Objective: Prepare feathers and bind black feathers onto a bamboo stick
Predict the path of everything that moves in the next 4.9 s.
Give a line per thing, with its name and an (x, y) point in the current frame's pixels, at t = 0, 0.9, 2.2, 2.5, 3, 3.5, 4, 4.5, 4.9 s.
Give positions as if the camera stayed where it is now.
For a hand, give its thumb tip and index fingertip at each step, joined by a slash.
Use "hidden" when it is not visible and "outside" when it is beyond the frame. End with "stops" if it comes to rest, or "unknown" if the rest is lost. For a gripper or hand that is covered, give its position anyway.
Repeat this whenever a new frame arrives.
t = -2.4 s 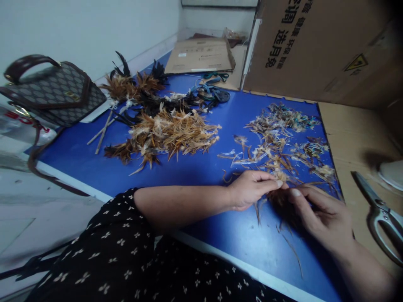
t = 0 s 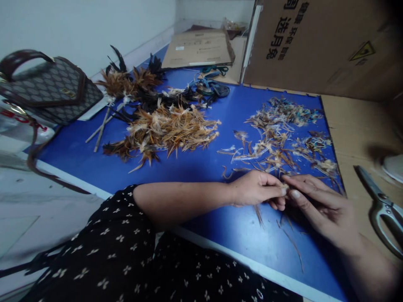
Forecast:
small bunch of brown feathers: (283, 196) (285, 195) (284, 189) (285, 191) (284, 191) (280, 188) (281, 194) stops
left hand: (303, 195)/(285, 199) (306, 188)/(293, 188) (294, 171)/(291, 173) (301, 181)/(298, 188) (300, 182)/(300, 185) (293, 174)/(292, 177) (298, 181)/(289, 187) (298, 177)/(287, 182) (265, 142)/(261, 149)

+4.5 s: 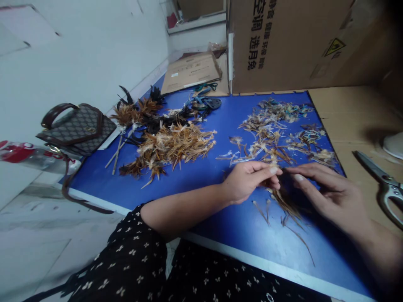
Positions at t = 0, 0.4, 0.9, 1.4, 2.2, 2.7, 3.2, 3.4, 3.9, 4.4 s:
small bunch of brown feathers: (276, 185) (280, 188) (288, 176) (281, 181) (279, 183) (274, 180) (277, 184) (279, 183) (273, 189) (251, 167)
left hand: (282, 169)/(279, 176) (249, 143)/(249, 150) (276, 176)/(278, 181) (281, 181)/(282, 185) (277, 181)/(282, 182) (268, 170)/(272, 174) (266, 169)/(269, 172) (263, 166)/(265, 169) (277, 176)/(276, 177) (252, 155)/(255, 159)
right hand: (292, 180)/(287, 176) (280, 193)/(285, 197) (288, 177)/(293, 177) (282, 182)/(285, 183) (281, 184)/(282, 183) (292, 174)/(295, 166) (277, 185)/(279, 186) (278, 182)/(281, 184) (271, 190)/(274, 188) (291, 173)/(293, 167)

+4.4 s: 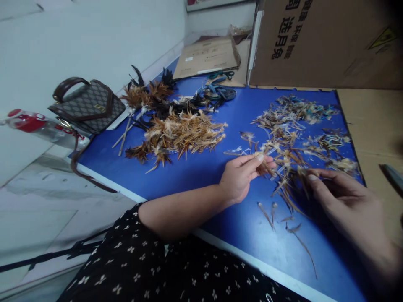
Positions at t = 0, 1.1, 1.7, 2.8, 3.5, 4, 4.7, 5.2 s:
small bunch of brown feathers: (263, 167) (283, 204) (276, 196) (289, 195) (289, 195) (288, 194) (277, 197) (281, 193)
left hand: (267, 155)/(269, 159) (307, 207)/(287, 208) (291, 186)/(284, 191) (302, 203)/(297, 204) (302, 203)/(295, 205) (303, 203)/(294, 205) (296, 187)/(287, 193) (295, 190)/(284, 198)
right hand: (306, 180)/(308, 173) (296, 201)/(286, 195) (301, 183)/(304, 181) (302, 189)/(294, 182) (303, 188)/(300, 188) (302, 189)/(297, 184) (290, 191)/(287, 189) (292, 191)/(287, 179)

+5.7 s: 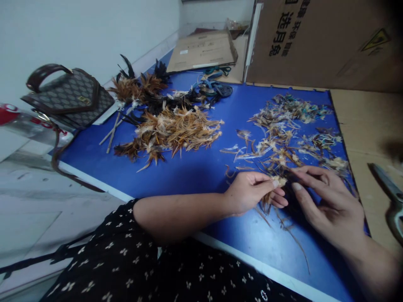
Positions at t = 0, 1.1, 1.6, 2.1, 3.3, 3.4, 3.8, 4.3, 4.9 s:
small bunch of brown feathers: (273, 189) (274, 191) (275, 192) (279, 201) (279, 190) (281, 190) (283, 193) (266, 177) (275, 179)
left hand: (289, 182)/(282, 192) (291, 186)/(281, 195) (294, 186)/(281, 196) (307, 198)/(285, 205) (289, 185)/(286, 185) (290, 185)/(290, 184) (289, 191)/(288, 191) (268, 154)/(262, 160) (280, 166)/(268, 165)
right hand: (294, 187)/(292, 168) (285, 194)/(279, 179) (285, 196)/(278, 179) (288, 197)/(281, 189) (294, 191)/(289, 176) (293, 192)/(288, 180) (283, 198)/(281, 205) (306, 183)/(304, 177) (279, 183)/(280, 188)

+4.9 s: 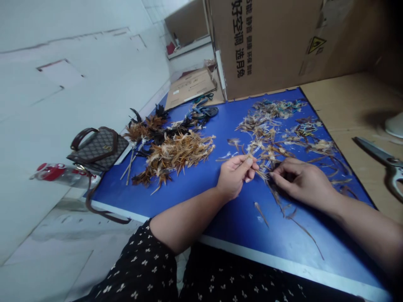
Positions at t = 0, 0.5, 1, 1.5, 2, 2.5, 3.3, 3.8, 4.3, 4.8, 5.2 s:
small bunch of brown feathers: (260, 171) (268, 181) (276, 185) (273, 187) (271, 184) (263, 179) (265, 188) (263, 188) (267, 191) (267, 191) (268, 183)
left hand: (257, 158)/(254, 161) (268, 169)/(266, 175) (279, 180)/(276, 183) (275, 177)/(274, 183) (270, 184)/(276, 185) (265, 168)/(264, 171) (274, 177)/(271, 181) (273, 176)/(270, 183) (281, 186)/(276, 192) (278, 183)/(275, 188) (272, 175)/(272, 175)
right hand: (269, 174)/(275, 180) (277, 168)/(283, 167) (279, 167)/(272, 153) (285, 164)/(275, 163) (282, 173)/(280, 176) (279, 178)/(274, 180) (278, 176)/(271, 167) (275, 182)/(263, 174) (276, 181)/(271, 180) (277, 183)/(264, 175) (278, 177)/(271, 172)

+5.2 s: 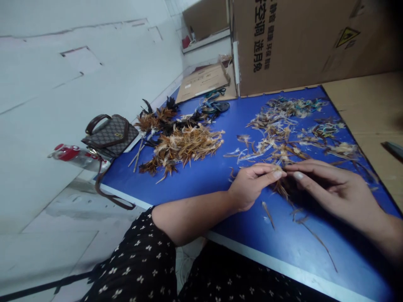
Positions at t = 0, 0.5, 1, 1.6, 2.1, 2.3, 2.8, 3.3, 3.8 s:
small bunch of brown feathers: (280, 182) (284, 188) (308, 242) (301, 229) (293, 217) (297, 219) (294, 207) (276, 188) (277, 190)
white thread spool: outside outside outside outside outside outside outside outside (368, 137)
strand of white thread: hidden hidden hidden hidden outside outside outside outside (249, 179)
left hand: (286, 174)/(285, 175) (296, 186)/(295, 189) (299, 232)/(310, 247) (291, 223)/(314, 241) (288, 214)/(307, 225) (289, 215)/(309, 226) (284, 203)/(304, 210) (290, 177)/(289, 186) (296, 184)/(285, 195)
right hand: (292, 177)/(284, 171) (284, 193)/(292, 204) unknown

